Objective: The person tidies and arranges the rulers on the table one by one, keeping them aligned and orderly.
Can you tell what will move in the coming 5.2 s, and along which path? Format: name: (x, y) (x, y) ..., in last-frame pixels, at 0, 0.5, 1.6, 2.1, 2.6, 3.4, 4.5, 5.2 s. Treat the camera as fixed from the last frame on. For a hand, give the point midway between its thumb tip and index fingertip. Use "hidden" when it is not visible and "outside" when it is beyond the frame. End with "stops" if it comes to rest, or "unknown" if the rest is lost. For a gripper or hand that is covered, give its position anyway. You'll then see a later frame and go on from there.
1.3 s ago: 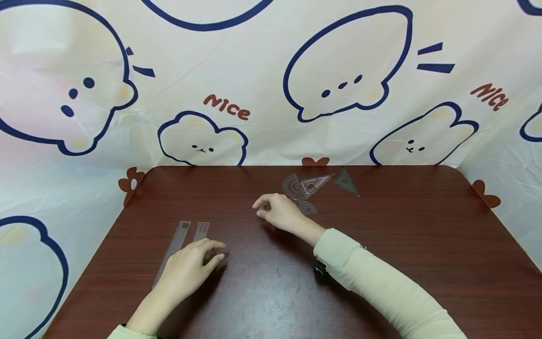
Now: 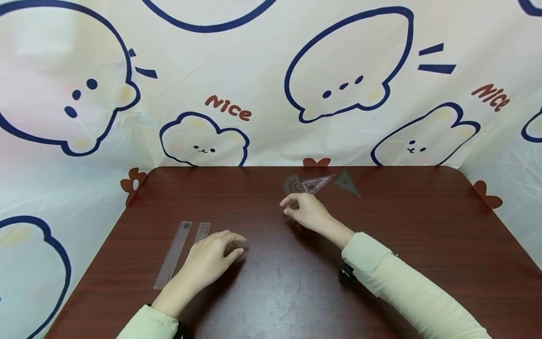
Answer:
left hand: (239, 248) (245, 246) (256, 238) (264, 228) (269, 218) (282, 212) (286, 210) (288, 211)
right hand: (277, 209) (285, 207) (301, 206) (307, 205) (308, 205) (306, 204) (302, 208) (301, 209)

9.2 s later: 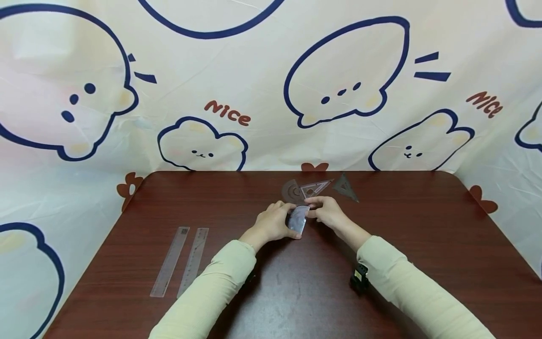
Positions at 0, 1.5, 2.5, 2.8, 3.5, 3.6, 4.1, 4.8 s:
clear purple-tinted protractor: (299, 219) (294, 216) (285, 225) (278, 231) (265, 245) (262, 247) (252, 256) (237, 269)
left hand: (294, 221) (284, 216) (268, 226) (262, 231) (246, 243) (245, 245) (235, 253) (223, 266)
right hand: (299, 207) (301, 207) (292, 222) (285, 226) (271, 241) (270, 243) (259, 253) (245, 266)

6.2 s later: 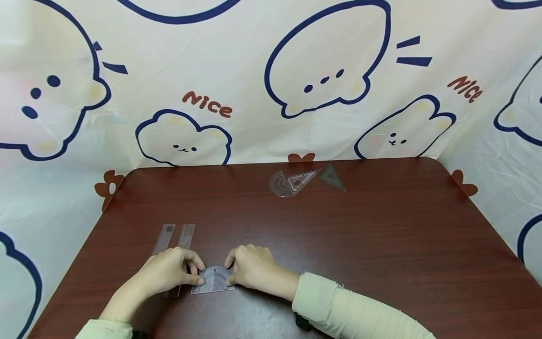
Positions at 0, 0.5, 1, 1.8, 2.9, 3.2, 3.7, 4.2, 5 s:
left hand: (200, 278) (199, 279) (202, 274) (209, 256) (223, 235) (226, 234) (232, 226) (246, 219) (264, 213)
right hand: (220, 277) (220, 278) (220, 278) (224, 265) (249, 232) (255, 227) (263, 216) (274, 203) (278, 191)

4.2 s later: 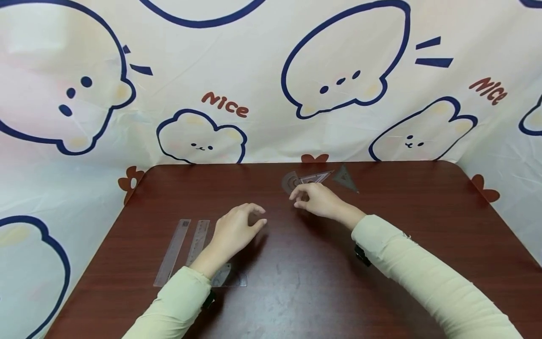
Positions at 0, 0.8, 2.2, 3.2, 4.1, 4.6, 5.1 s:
left hand: (259, 217) (277, 211) (280, 197) (283, 190) stops
right hand: (287, 202) (291, 191) (293, 181) stops

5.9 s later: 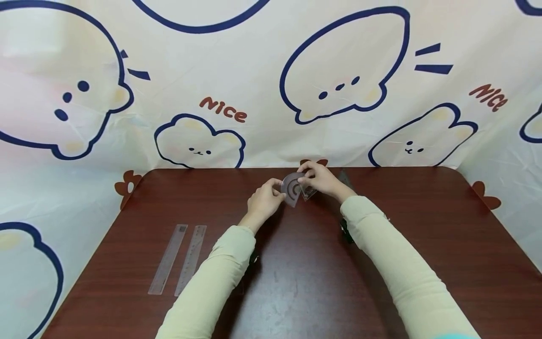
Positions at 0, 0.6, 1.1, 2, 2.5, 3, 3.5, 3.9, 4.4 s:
translucent gray protractor: (292, 188) (292, 183) (291, 186) (292, 198) (291, 204) (288, 215) (287, 228) (286, 239) (282, 250)
left hand: (279, 188) (279, 183) (275, 190) (275, 197) (274, 202) (271, 213) (270, 227) (268, 236) (265, 248)
right hand: (292, 176) (295, 172) (297, 178) (301, 195) (300, 201) (296, 210) (296, 224) (295, 236) (292, 248)

